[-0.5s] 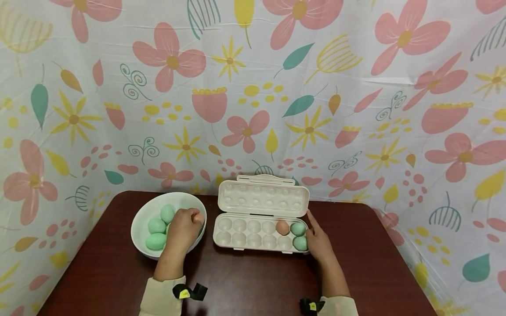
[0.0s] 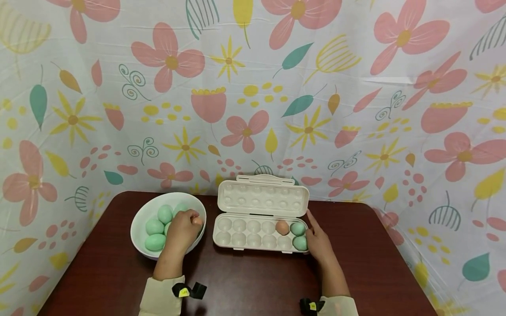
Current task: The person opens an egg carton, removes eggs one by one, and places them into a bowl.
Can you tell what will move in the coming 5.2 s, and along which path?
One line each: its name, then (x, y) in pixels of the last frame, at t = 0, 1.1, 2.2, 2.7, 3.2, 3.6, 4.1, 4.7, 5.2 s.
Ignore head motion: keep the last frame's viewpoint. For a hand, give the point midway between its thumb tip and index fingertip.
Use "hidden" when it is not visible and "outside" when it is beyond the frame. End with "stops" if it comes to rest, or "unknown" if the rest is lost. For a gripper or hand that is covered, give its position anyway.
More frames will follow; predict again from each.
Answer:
left hand: (205, 223) (207, 220) (216, 208) (241, 212) (261, 215) (274, 219) (288, 226) (292, 227) (292, 227)

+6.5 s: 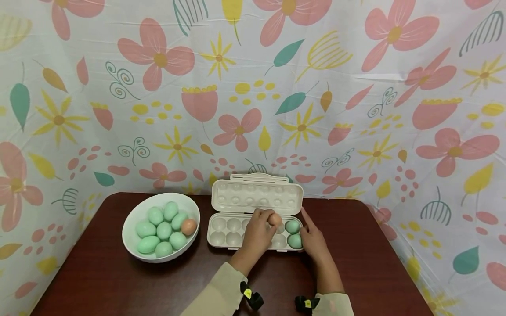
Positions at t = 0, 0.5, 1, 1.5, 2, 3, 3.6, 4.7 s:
brown egg: (274, 219) (266, 217) (253, 211) (234, 207) (215, 204) (183, 208) (175, 216) (174, 222)
left hand: (284, 219) (276, 217) (263, 211) (244, 206) (224, 203) (191, 206) (182, 214) (183, 218)

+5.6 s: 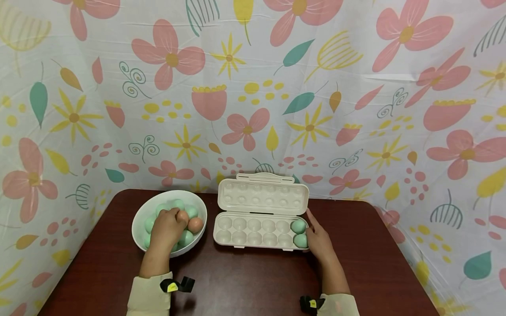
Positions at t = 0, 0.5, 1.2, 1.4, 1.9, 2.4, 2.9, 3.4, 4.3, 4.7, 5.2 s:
left hand: (190, 214) (189, 214) (195, 207) (201, 206) (235, 212) (266, 226) (296, 234) (308, 237) (312, 240) stops

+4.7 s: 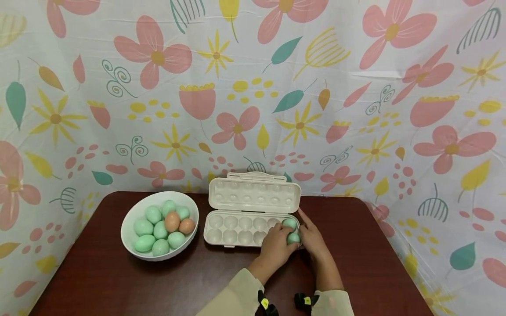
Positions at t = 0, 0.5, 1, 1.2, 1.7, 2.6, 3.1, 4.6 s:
mint green egg: (293, 238) (292, 237) (291, 237) (291, 237) (292, 237) (286, 230) (272, 223) (195, 200)
left hand: (304, 237) (305, 237) (303, 237) (303, 236) (302, 236) (297, 228) (284, 221) (203, 198)

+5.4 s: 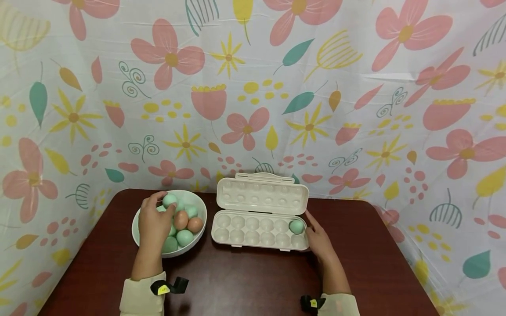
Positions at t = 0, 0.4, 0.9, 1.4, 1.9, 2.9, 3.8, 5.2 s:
left hand: (179, 198) (172, 202) (173, 206) (177, 205) (176, 205) (173, 204) (179, 197) (261, 213)

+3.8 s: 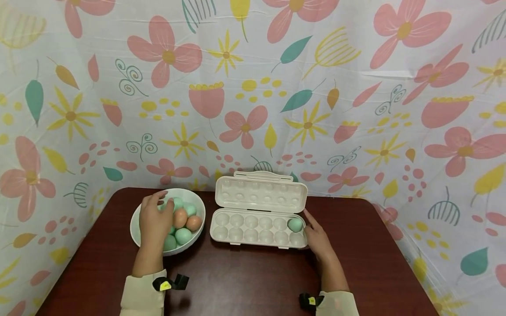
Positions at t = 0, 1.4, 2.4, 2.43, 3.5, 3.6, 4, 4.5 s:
left hand: (177, 195) (259, 211) (298, 223) (299, 222) (308, 225) stops

